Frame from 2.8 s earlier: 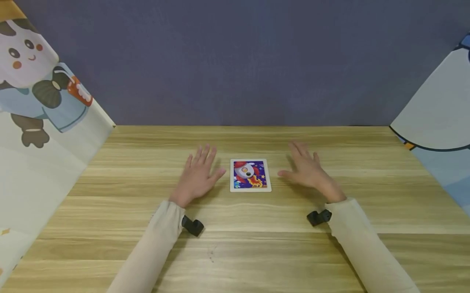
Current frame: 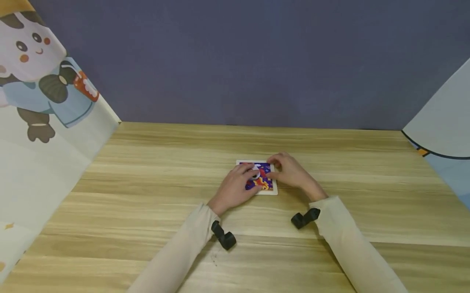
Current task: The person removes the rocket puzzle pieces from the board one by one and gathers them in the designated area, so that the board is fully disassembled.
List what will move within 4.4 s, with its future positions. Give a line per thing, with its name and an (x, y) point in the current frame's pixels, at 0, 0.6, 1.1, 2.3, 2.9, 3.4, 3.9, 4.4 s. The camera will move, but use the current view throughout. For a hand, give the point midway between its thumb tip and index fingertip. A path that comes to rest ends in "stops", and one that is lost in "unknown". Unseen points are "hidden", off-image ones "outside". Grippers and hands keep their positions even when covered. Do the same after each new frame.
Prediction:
purple corner puzzle piece: (265, 168) (265, 168) (266, 167) (264, 165) (265, 165) (268, 164) (275, 163) (287, 163)
right hand: (270, 169) (271, 168) (271, 169) (269, 162) (270, 161) (274, 160) (282, 158) (294, 157)

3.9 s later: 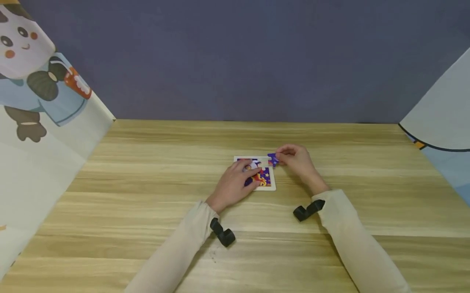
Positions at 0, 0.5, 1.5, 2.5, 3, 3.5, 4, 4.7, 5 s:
purple corner puzzle piece: (273, 160) (285, 159) (308, 160) (316, 159) stops
right hand: (279, 154) (292, 153) (317, 153) (324, 154) (324, 154) (323, 154) (317, 153) (296, 154) (288, 154)

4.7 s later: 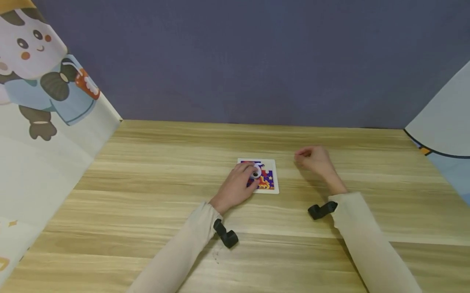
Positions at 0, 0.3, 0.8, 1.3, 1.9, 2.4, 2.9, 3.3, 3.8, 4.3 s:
right hand: (299, 157) (292, 157) (282, 158) (272, 160) (266, 163) stops

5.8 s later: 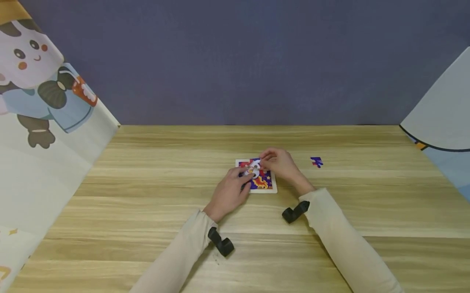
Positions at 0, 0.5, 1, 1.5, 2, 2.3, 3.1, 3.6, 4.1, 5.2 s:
white, red and purple edge puzzle piece: (255, 163) (262, 161) (271, 160) (283, 157) (295, 154) (299, 155) (299, 161) stops
right hand: (263, 160) (271, 159) (280, 158) (293, 156) (305, 151) (309, 152) (309, 158) (310, 158) (314, 155) (302, 160)

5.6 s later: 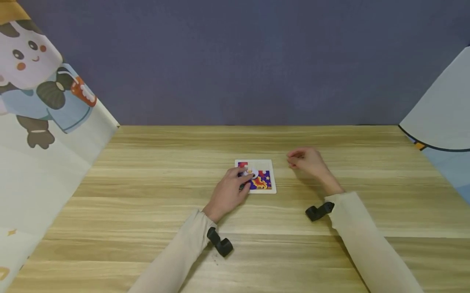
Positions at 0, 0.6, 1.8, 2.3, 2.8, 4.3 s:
right hand: (291, 158) (278, 156) (259, 161) (254, 162) (252, 161) (250, 165)

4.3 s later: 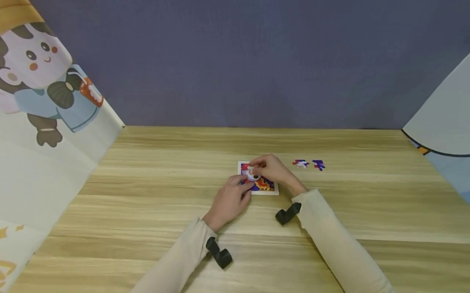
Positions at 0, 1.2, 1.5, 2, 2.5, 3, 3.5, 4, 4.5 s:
red corner puzzle piece: (245, 167) (246, 167) (245, 167) (245, 167) (245, 167) (245, 166) (248, 164) (254, 163) (261, 162)
right hand: (253, 168) (253, 166) (252, 165) (250, 164) (250, 165) (251, 164) (253, 160) (260, 159) (267, 158)

